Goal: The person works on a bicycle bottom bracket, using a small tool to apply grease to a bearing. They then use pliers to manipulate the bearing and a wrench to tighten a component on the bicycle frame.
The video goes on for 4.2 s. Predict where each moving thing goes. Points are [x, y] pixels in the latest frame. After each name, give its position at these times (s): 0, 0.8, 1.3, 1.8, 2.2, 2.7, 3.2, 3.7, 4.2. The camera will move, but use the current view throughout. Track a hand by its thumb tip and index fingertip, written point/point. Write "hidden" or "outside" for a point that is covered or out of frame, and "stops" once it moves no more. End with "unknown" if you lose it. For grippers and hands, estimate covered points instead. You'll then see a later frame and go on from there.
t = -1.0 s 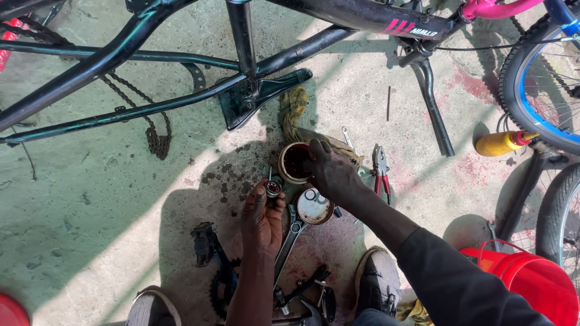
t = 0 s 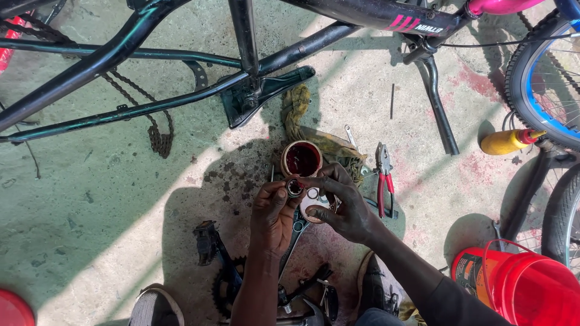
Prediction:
small metal bearing cup: [295, 187] [296, 185] [300, 189] [299, 187] [301, 188] [298, 187] [303, 188] [302, 187] [308, 188]
left hand: [281, 190]/[284, 184] [293, 193]/[295, 173] [289, 190]/[294, 178] [287, 188]/[290, 176] [289, 189]/[292, 181] [287, 187]/[290, 181] [293, 189]/[293, 184] [292, 190]/[295, 177] [297, 193]/[299, 180]
right hand: [304, 208]/[300, 180] [320, 205]/[314, 178] [314, 209]/[308, 177] [317, 213]/[308, 190] [314, 215]/[309, 177] [308, 222]/[308, 185] [307, 216]/[305, 184] [321, 207]/[316, 181] [314, 209]/[311, 181]

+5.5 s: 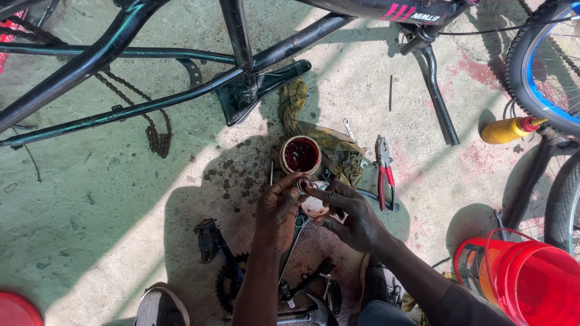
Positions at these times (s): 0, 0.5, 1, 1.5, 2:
left hand: [296, 189]/[300, 174] [302, 191]/[306, 173] [304, 193]/[306, 178] [304, 190]/[312, 177] [311, 200]/[309, 178]
right hand: [314, 218]/[309, 185] [313, 213]/[310, 187] [320, 215]/[319, 196] [325, 213]/[321, 186] [318, 223]/[313, 189]

